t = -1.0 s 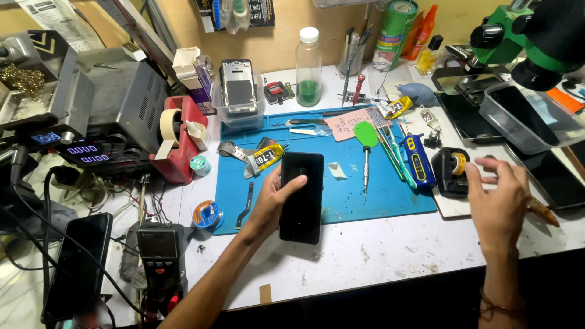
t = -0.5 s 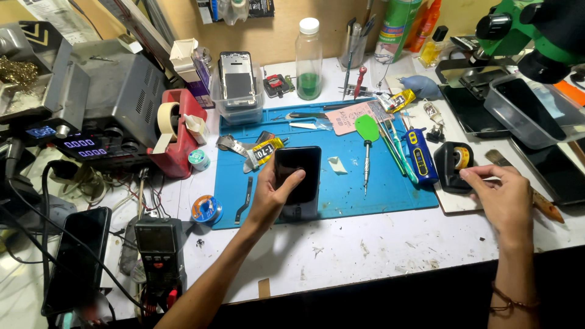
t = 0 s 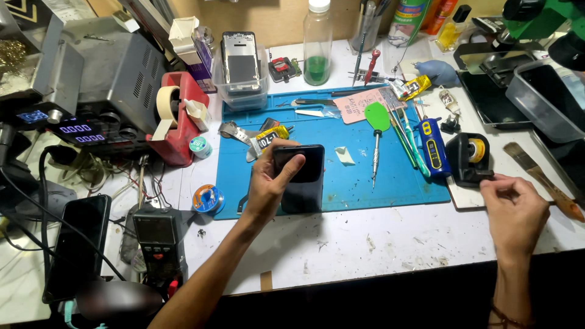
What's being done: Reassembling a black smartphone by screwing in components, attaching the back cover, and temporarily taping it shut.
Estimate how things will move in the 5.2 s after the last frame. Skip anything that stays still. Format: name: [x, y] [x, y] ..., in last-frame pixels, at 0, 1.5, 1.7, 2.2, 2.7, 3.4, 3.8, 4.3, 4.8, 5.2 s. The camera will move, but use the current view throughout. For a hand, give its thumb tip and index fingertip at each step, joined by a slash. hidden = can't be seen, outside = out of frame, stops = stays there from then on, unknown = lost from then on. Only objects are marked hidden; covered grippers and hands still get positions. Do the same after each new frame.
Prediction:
black smartphone: [300, 174] [299, 179] [300, 180] [302, 181] [313, 178] [324, 138] [336, 142] [341, 140] [339, 141] [337, 144]
left hand: [300, 160]/[299, 153] [297, 169]/[302, 165] [296, 166]/[300, 166] [306, 180]/[302, 173] [327, 198]/[331, 200] [302, 183]/[323, 146] [297, 176]/[315, 139] [294, 173]/[314, 136] [293, 174]/[312, 136] [295, 175]/[312, 144]
right hand: [481, 184]/[484, 185] [315, 168]/[296, 122] [317, 158]/[312, 123] [301, 170]/[305, 165] [349, 135]/[314, 148] [344, 122]/[312, 131] [352, 129]/[323, 137] [363, 126]/[332, 137] [359, 125]/[338, 141] [360, 130]/[340, 151]

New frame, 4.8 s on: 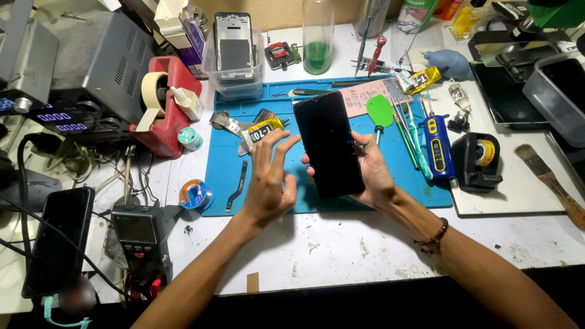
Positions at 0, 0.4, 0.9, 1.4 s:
right hand: [350, 129]/[326, 146] [352, 134]/[328, 158] [349, 137]/[313, 147] [352, 135]/[313, 143]

